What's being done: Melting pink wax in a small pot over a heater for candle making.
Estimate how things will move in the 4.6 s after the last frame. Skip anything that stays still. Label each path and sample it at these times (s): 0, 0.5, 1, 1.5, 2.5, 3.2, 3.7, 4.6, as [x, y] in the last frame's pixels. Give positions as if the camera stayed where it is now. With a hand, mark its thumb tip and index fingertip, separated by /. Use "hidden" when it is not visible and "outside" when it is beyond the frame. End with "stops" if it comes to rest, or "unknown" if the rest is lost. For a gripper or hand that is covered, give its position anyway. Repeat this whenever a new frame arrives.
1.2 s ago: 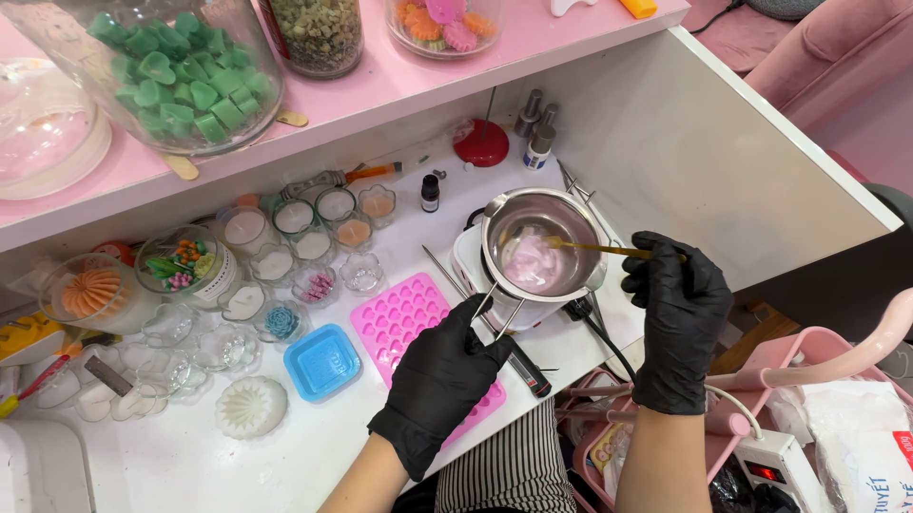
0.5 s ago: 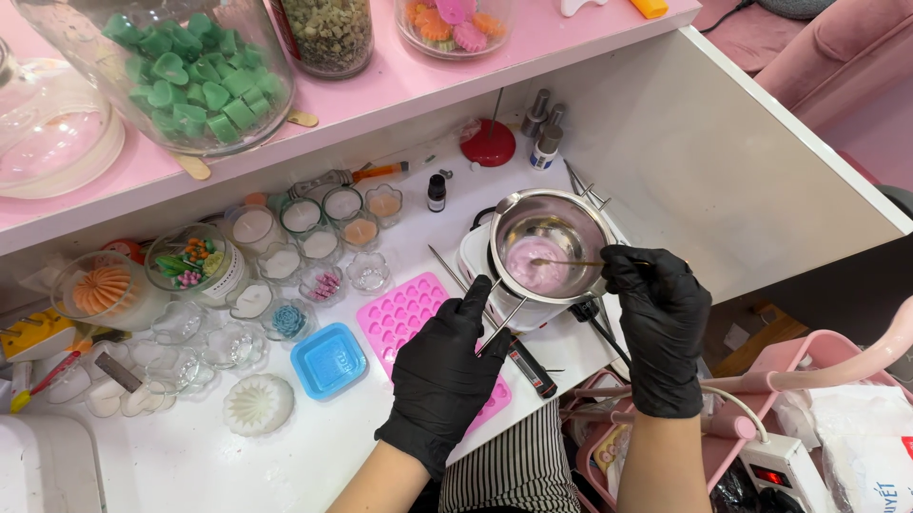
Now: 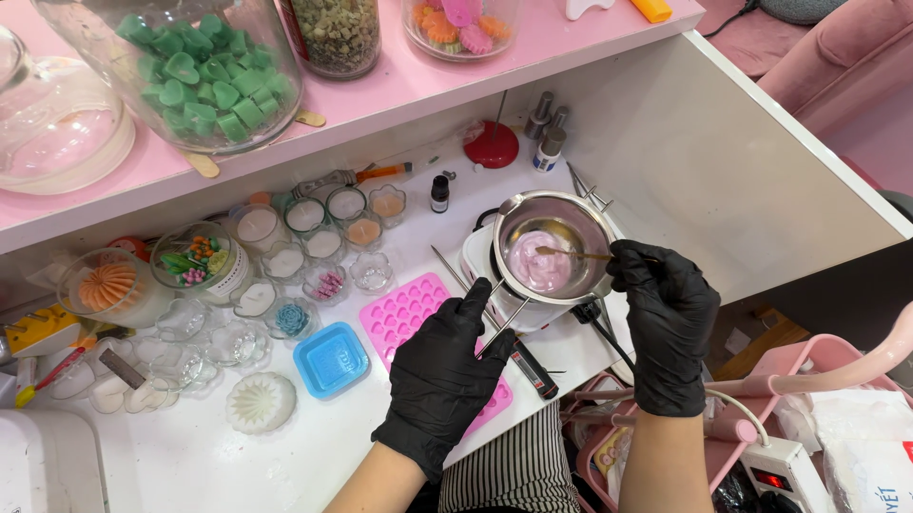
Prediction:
small gold stirring spoon: [592, 255] [584, 257] [586, 262] [593, 259] [597, 263] [601, 261] [593, 257] [589, 274]

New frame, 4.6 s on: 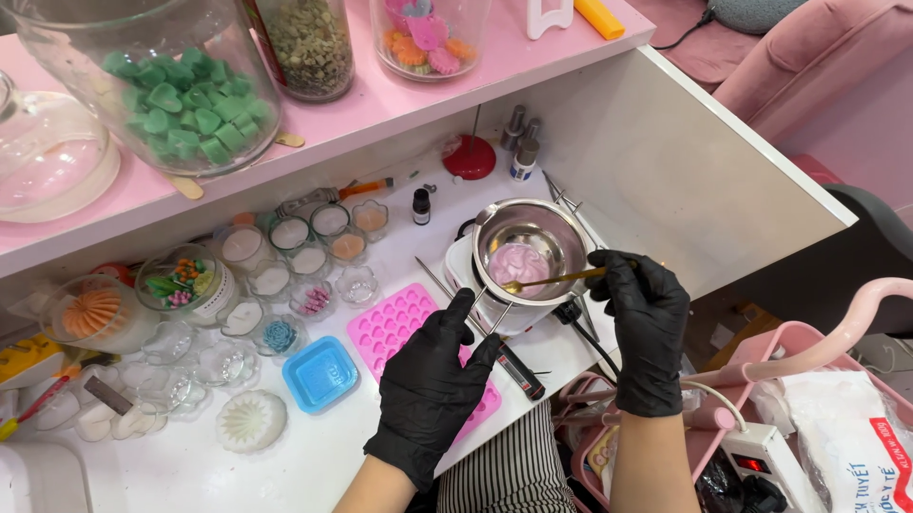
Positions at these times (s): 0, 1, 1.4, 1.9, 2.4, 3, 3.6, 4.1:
small gold stirring spoon: [568, 276] [583, 259] [576, 258] [585, 257] [575, 250] [592, 260] [588, 269] [589, 262]
right hand: [611, 262]/[599, 252] [620, 255]/[608, 243] [618, 257]/[608, 242] [624, 252]/[612, 240] [620, 253]/[608, 240] [632, 250]/[618, 239] stops

